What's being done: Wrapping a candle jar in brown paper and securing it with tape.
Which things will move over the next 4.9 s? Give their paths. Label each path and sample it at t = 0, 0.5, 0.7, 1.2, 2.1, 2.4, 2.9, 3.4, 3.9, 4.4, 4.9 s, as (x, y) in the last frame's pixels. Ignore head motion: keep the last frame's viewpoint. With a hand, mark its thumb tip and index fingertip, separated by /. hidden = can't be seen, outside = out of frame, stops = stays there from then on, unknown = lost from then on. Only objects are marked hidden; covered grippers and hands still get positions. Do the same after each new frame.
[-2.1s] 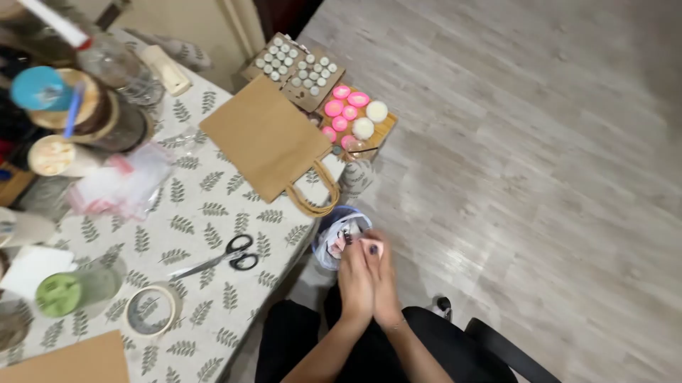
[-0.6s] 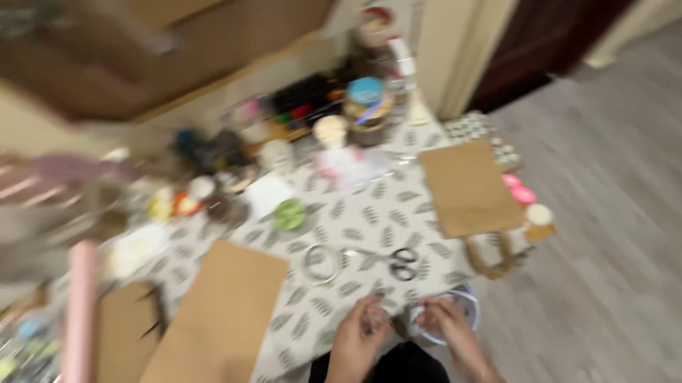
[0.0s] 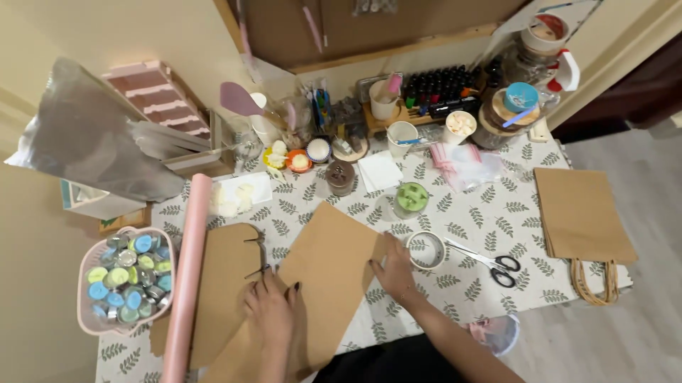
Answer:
large brown paper sheet: (314, 287) (322, 298) (329, 299) (312, 295) (335, 290) (350, 297) (380, 271) (377, 270) (377, 278) (378, 282) (388, 275)
black-handled scissors: (488, 263) (488, 263) (488, 263) (488, 263) (488, 263) (483, 248) (498, 250) (496, 252) (514, 280) (508, 324) (502, 314)
roll of masking tape: (425, 251) (425, 251) (425, 251) (425, 251) (433, 239) (489, 231) (508, 215) stops
left hand: (295, 287)/(269, 269) (297, 264)/(294, 264) (307, 246)/(304, 248) (300, 252)/(300, 248) (339, 254)/(335, 253) (362, 255)/(359, 254) (398, 240)/(389, 223) (426, 259)/(402, 229) (417, 259)/(394, 230) (409, 309)/(409, 324) (417, 292)/(419, 294)
right hand: (372, 263)/(382, 235) (391, 250)/(391, 246) (390, 255)/(392, 242) (391, 258)/(394, 250) (443, 262)/(441, 248) (499, 254)/(492, 247) (514, 241)/(515, 224) (515, 270)/(514, 252) (530, 299)/(539, 291) (510, 346)/(497, 329) (494, 326)/(479, 319)

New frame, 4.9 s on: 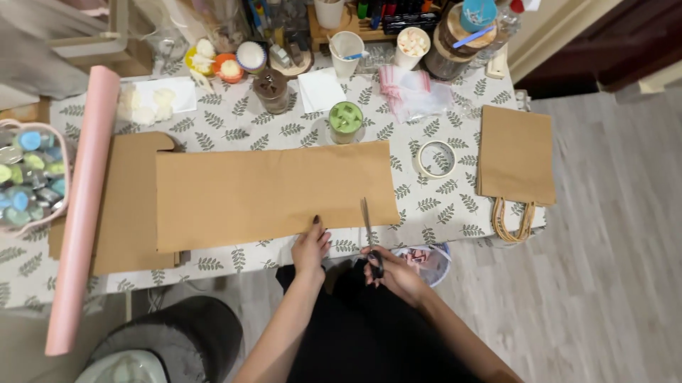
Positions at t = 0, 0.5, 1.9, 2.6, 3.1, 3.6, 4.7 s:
large brown paper sheet: (277, 197) (279, 200) (263, 200) (254, 204) (252, 208) (255, 206) (274, 208)
black-handled scissors: (371, 247) (428, 232) (378, 221) stops
left hand: (314, 222)/(320, 226) (311, 221)/(317, 226) (312, 237)/(317, 239) (297, 201)/(315, 202) (291, 212)/(312, 215) (291, 216)/(305, 227) (310, 249)/(320, 256)
right hand: (371, 261)/(362, 253) (417, 251)/(422, 240) (326, 183)/(330, 182) (315, 207)/(319, 203) (320, 215)/(316, 214) (320, 222)/(311, 218) (386, 234)/(384, 237)

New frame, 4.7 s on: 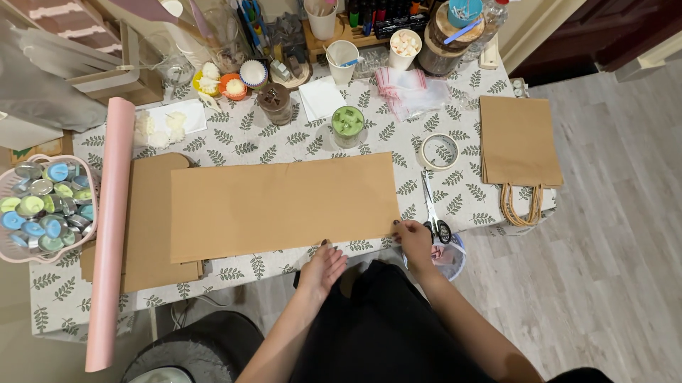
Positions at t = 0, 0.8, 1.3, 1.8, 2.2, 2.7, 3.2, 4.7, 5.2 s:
black-handled scissors: (433, 215) (433, 215) (429, 215) (420, 245) (374, 278) (363, 251) (363, 254) (344, 231) (337, 225)
left hand: (324, 243)/(334, 250) (326, 225)/(334, 228) (331, 226)/(333, 227) (333, 223)/(335, 222) (334, 223)/(333, 221) (337, 227)/(337, 225) (337, 225)/(338, 226) (330, 233)/(336, 231) (329, 234)/(335, 232)
right hand: (398, 222)/(396, 226) (396, 220)/(404, 214) (427, 237)/(443, 224) (418, 260)/(410, 251) (378, 292)/(371, 293) (359, 259)/(356, 260) (360, 262)/(359, 261) (350, 241)/(350, 241) (346, 233)/(345, 235)

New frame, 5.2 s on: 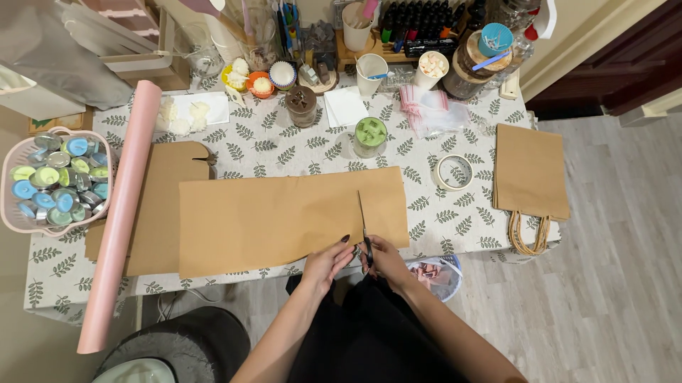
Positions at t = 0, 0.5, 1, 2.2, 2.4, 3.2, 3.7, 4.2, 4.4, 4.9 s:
large brown paper sheet: (293, 220) (290, 222) (284, 225) (223, 204) (209, 205) stops
brown paper strip: hidden hidden hidden (379, 204) (379, 204) (373, 199) (346, 208) (322, 193) (309, 178) (349, 176)
black-handled scissors: (365, 235) (362, 225) (361, 216) (434, 214) (438, 209) (432, 201) stops
left hand: (341, 243)/(347, 242) (340, 243)/(346, 241) (340, 244)/(345, 243) (290, 237)/(296, 242) (311, 254)/(311, 270) (321, 237)/(322, 234) (297, 150)/(356, 177) (284, 168)/(296, 161) (302, 184)/(314, 180) (339, 206)/(345, 204)
right hand: (360, 244)/(358, 246) (365, 240)/(358, 235) (364, 229)/(359, 227) (434, 237)/(445, 229) (448, 239)/(455, 223) (403, 221)/(407, 225) (394, 194)/(387, 192) (405, 239)/(405, 245) (362, 210)/(367, 183) (371, 145)/(362, 146)

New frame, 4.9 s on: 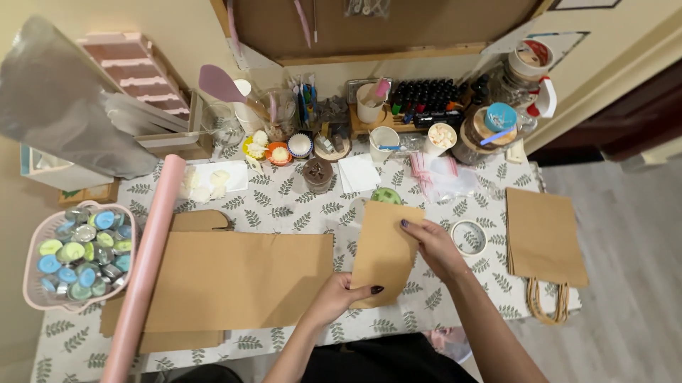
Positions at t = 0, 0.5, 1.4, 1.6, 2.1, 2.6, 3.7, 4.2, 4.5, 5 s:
brown paper strip: (384, 255) (379, 232) (374, 248) (376, 249) (376, 253) (374, 254) (375, 245) stops
left hand: (375, 287)/(379, 283) (373, 246)/(377, 243) (370, 230)/(356, 217) (374, 229)/(344, 190) (373, 232)/(364, 202) (375, 233)/(368, 200) (370, 231)/(361, 199) (382, 235)/(383, 181) (382, 235)/(379, 187) (384, 234)/(383, 188)
right hand: (404, 225)/(394, 223) (392, 174)/(387, 176) (381, 200)/(378, 205) (382, 202)/(380, 206) (380, 204)/(379, 208) (378, 207)/(379, 210) (384, 230)/(373, 192) (385, 229)/(384, 189) stops

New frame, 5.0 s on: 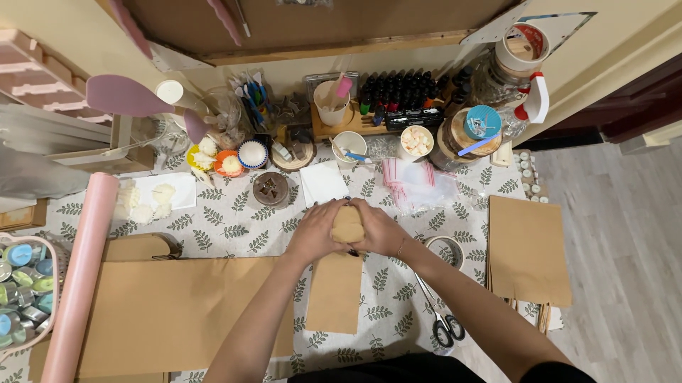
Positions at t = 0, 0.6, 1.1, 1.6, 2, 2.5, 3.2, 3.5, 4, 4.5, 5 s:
brown paper strip: (338, 266) (338, 262) (337, 259) (335, 259) (338, 259) (339, 266) (341, 268) (342, 264) (343, 263) (357, 273) (349, 281)
black-handled scissors: (439, 314) (439, 314) (439, 314) (439, 314) (439, 314) (439, 314) (434, 302) (435, 303) (431, 301) (430, 309) (435, 293)
left hand: (347, 250)/(343, 199) (357, 253)/(345, 203) (356, 247)/(345, 201) (362, 246)/(348, 204) (361, 245)/(346, 205) (338, 279)/(303, 212) (348, 277)/(300, 240) (365, 278)/(304, 254) (362, 266)/(308, 247) (344, 275)/(331, 262) (335, 284)/(342, 281)
right hand: (346, 246)/(349, 200) (347, 246)/(350, 204) (347, 243)/(348, 205) (346, 239)/(351, 208) (344, 242)/(354, 206) (368, 265)/(386, 204) (442, 324)/(450, 303) (446, 328)/(447, 301) (446, 324)/(441, 297) (446, 327)/(438, 313) (446, 297)/(431, 298)

